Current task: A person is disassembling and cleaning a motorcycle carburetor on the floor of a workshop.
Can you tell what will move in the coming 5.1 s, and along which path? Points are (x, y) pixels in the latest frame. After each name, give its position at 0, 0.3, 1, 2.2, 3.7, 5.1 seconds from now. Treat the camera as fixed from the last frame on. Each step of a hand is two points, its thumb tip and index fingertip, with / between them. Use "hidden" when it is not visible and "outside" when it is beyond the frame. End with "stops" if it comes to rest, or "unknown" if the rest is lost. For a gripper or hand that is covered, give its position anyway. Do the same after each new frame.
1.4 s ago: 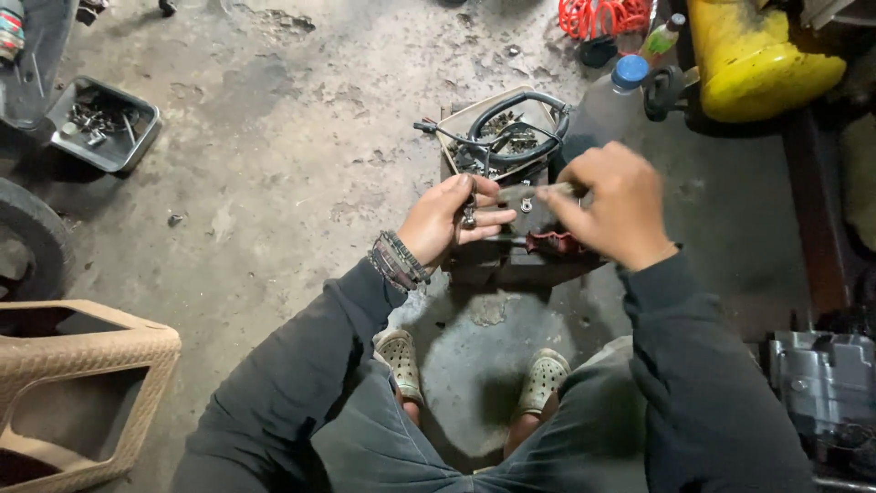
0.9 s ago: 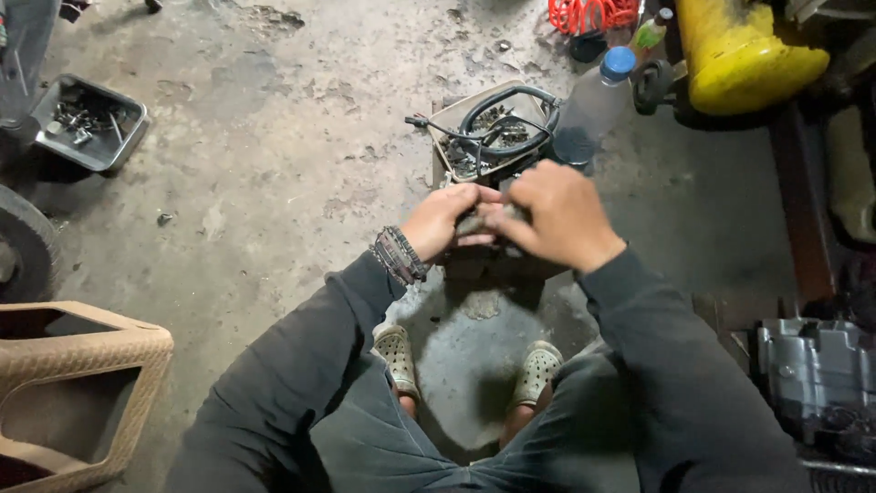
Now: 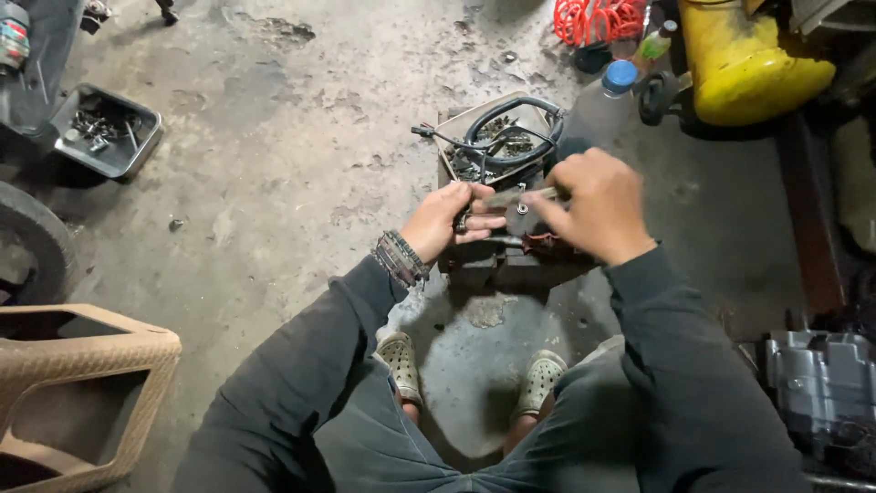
small metal engine part: (463, 218) (460, 217) (444, 200) (448, 216) (461, 228) (478, 233)
left hand: (468, 184)/(492, 189) (463, 181)/(486, 186) (443, 169)/(466, 183) (449, 174)/(492, 156) (470, 198)/(502, 199) (509, 259)/(504, 210)
right hand: (532, 201)/(558, 193) (536, 195)/(560, 186) (528, 197)/(552, 193) (521, 200)/(541, 196) (549, 197)/(576, 193) (526, 209)/(544, 203)

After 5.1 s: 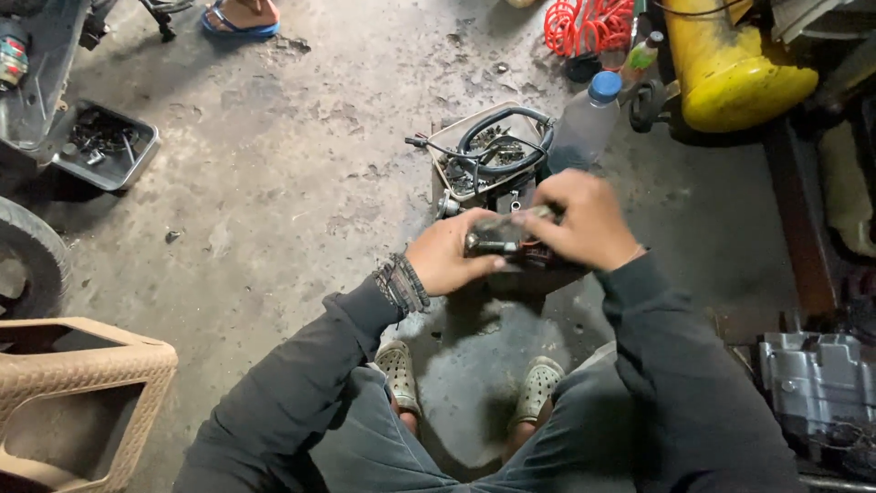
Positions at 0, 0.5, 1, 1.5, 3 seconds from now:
small wire brush: (517, 219) (524, 226) (507, 229) (534, 210) (534, 180)
small metal engine part: (474, 241) (474, 244) (470, 241) (470, 234) (480, 219)
left hand: (504, 267)/(499, 219) (492, 244)/(492, 196) (469, 246)/(484, 197) (466, 247)/(474, 197) (492, 232)/(495, 228)
right hand: (520, 218)/(537, 211) (514, 229)/(546, 223) (503, 230)/(531, 218) (537, 212)/(570, 205) (543, 182)/(564, 189)

